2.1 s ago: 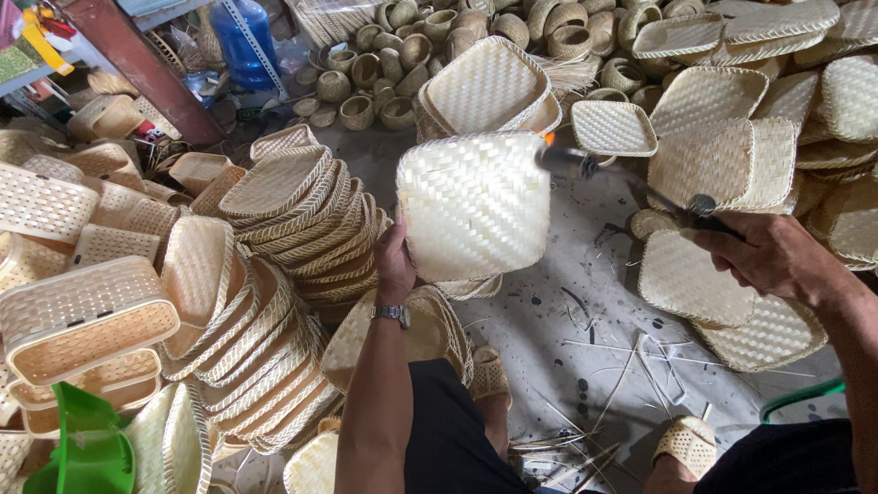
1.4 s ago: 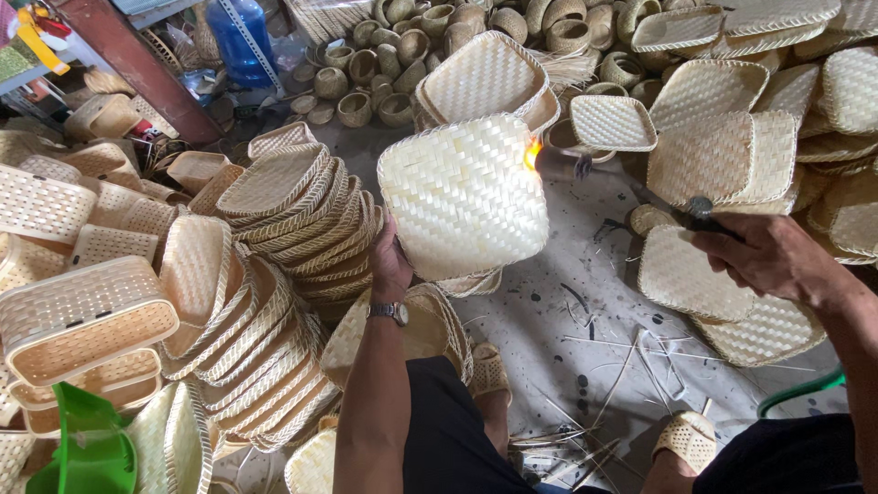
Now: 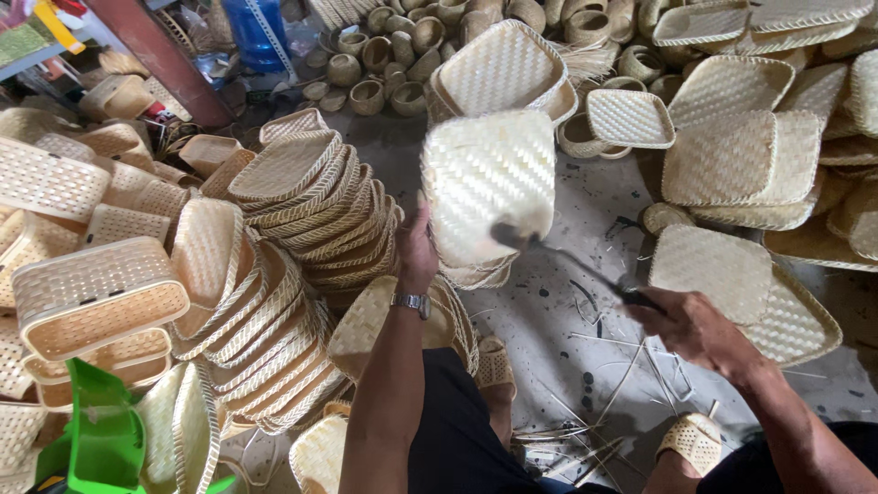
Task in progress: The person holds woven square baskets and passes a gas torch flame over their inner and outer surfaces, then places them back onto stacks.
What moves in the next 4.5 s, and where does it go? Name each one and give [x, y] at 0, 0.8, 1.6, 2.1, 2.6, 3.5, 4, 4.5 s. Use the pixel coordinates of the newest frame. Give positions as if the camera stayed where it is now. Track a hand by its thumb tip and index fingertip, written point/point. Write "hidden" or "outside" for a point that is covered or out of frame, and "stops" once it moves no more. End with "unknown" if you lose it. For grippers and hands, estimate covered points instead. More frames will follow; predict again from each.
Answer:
gas torch with black nozzle: [576, 263] [623, 221] outside outside outside [827, 198] [657, 219] [581, 264]
square woven bamboo basket: [490, 187] [509, 222] [786, 128] hidden hidden hidden hidden hidden
square woven bamboo basket: [384, 329] [384, 329] [384, 329] [384, 329] [384, 329] [395, 337] [470, 167] [469, 136]
left hand: [418, 201]/[433, 202] [451, 218]/[463, 222] [664, 124]/[649, 98] [484, 272]/[472, 245] [379, 372]/[353, 365] [343, 356]/[333, 360] [408, 206]/[403, 195] [419, 194]/[410, 193]
right hand: [636, 309]/[625, 293] [669, 278]/[674, 279] outside outside [860, 262]/[849, 290] [818, 279]/[819, 299] [698, 294]/[697, 288] [628, 322]/[624, 314]

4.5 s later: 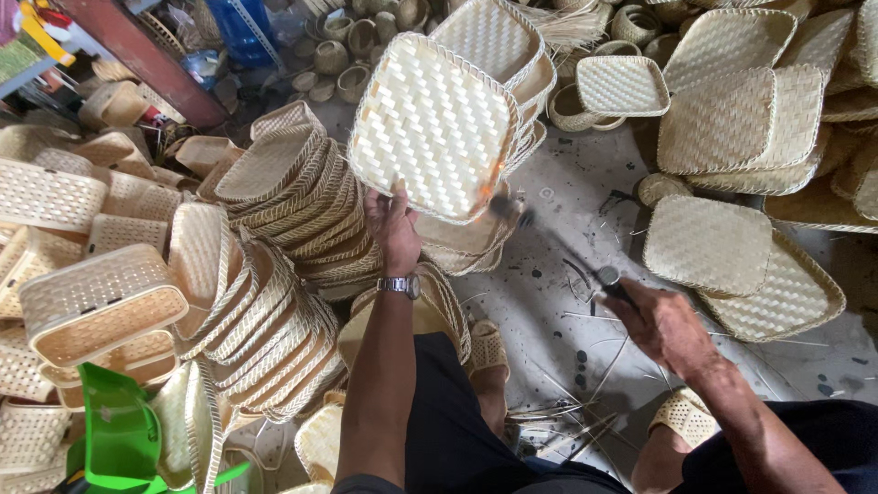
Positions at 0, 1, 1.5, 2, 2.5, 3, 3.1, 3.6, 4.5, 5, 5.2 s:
gas torch with black nozzle: [562, 250] [607, 198] [611, 196] [618, 193] [600, 189] [574, 193] [583, 189] [610, 205] [701, 140] [660, 162] [566, 219]
square woven bamboo basket: [434, 129] [441, 155] [457, 176] [473, 195] [482, 211] [482, 213] [481, 212] [477, 205] [569, 230] [526, 228] [489, 184]
left hand: [399, 188]/[391, 188] [396, 191]/[383, 183] [406, 192]/[402, 188] [418, 199]/[412, 192] [429, 203]/[426, 194] [432, 201]/[427, 190] [432, 201]/[427, 191] [422, 203]/[419, 192] [474, 213]/[453, 188] [449, 202]/[456, 204] [424, 200]/[424, 190]
right hand: [609, 306]/[607, 298] [645, 254]/[650, 241] [652, 257]/[650, 246] [655, 246]/[653, 249] [636, 239]/[631, 237] [613, 243]/[607, 234] [617, 244]/[614, 239] [653, 266]/[651, 274] [663, 235]/[673, 237] [666, 233]/[659, 244] [612, 270]/[612, 266]

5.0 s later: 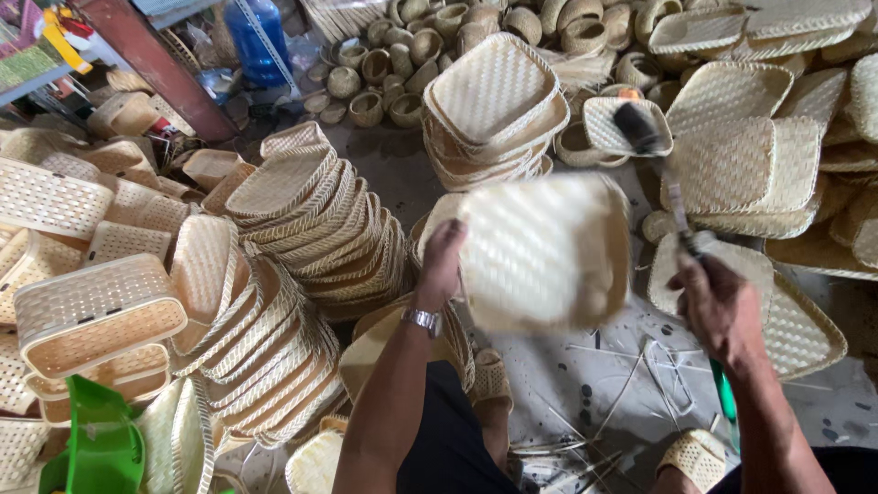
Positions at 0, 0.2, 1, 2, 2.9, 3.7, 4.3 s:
gas torch with black nozzle: [675, 196] [580, 246] [577, 270] [615, 269] [568, 257] [553, 275] [634, 261]
square woven bamboo basket: [543, 252] [509, 207] [458, 173] [477, 224] [493, 222] [492, 216] [490, 238]
left hand: [463, 223]/[469, 225] [438, 219]/[439, 210] [394, 207]/[386, 198] [413, 211]/[415, 213] [427, 210]/[429, 207] [426, 206]/[429, 202] [442, 212]/[440, 203]
right hand: [681, 265]/[671, 275] [626, 299]/[624, 295] [614, 315]/[617, 313] [640, 312]/[642, 303] [604, 306]/[597, 298] [602, 327]/[588, 326] [673, 317]/[666, 315]

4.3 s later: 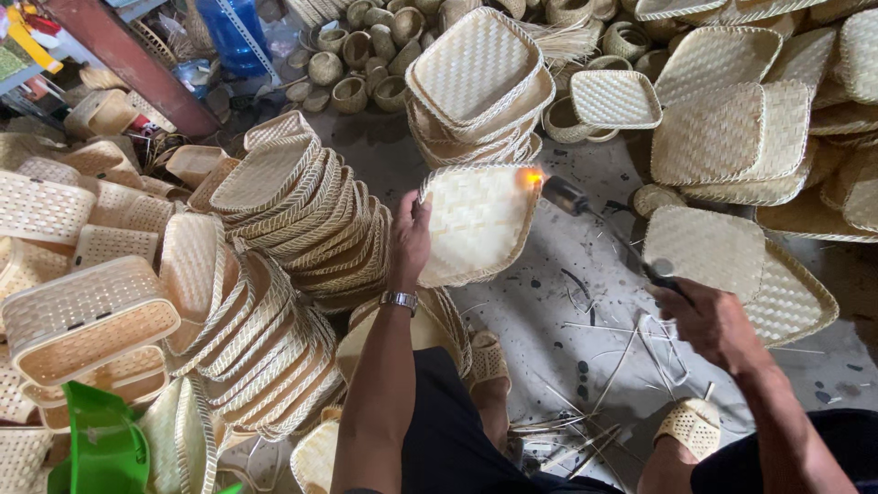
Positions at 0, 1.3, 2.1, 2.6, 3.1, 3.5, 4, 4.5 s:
gas torch with black nozzle: [620, 239] [619, 241] [611, 235] [625, 231] [643, 225] [626, 220] [616, 221] [607, 218]
square woven bamboo basket: [476, 224] [516, 241] [474, 223] [481, 225] [470, 198] [469, 192] stops
left hand: [426, 201]/[424, 192] [463, 223]/[465, 215] [433, 217]/[436, 206] [405, 209]/[409, 205] [380, 204]/[384, 202] [385, 209]/[386, 204] [376, 209]/[378, 199] [375, 207]/[379, 205]
right hand: [661, 293]/[654, 290] [660, 297]/[656, 310] [675, 289]/[669, 289] [688, 304]/[684, 286] [688, 289]/[688, 293] [672, 277]/[663, 283] [665, 280]/[659, 277] [658, 268]/[653, 262]

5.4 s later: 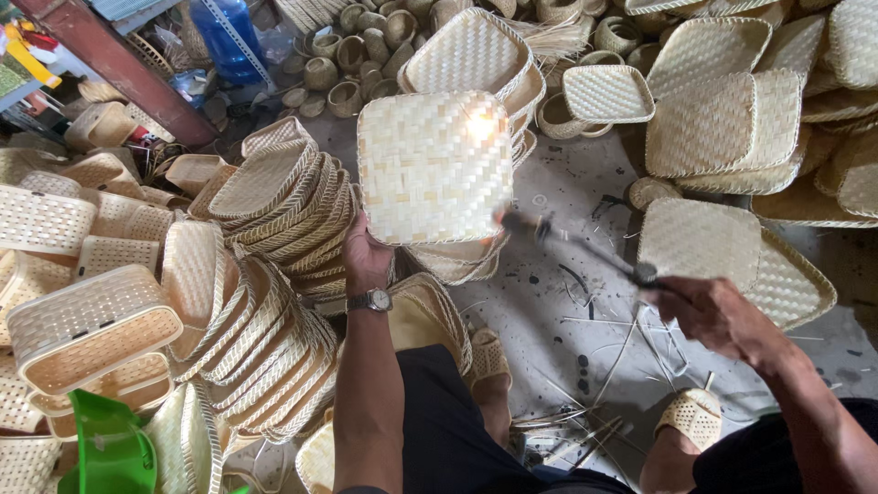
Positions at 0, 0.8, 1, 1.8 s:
gas torch with black nozzle: [590, 251] [570, 190] [547, 199] [541, 227]
square woven bamboo basket: [435, 167] [471, 191] [473, 190] [435, 166]
left hand: [355, 211]/[371, 197] [412, 213]/[418, 201] [420, 216]/[422, 206] [392, 202]/[392, 193]
right hand: [672, 288]/[643, 292] [665, 221]/[616, 234] [611, 231]/[598, 236] [589, 267]/[596, 266]

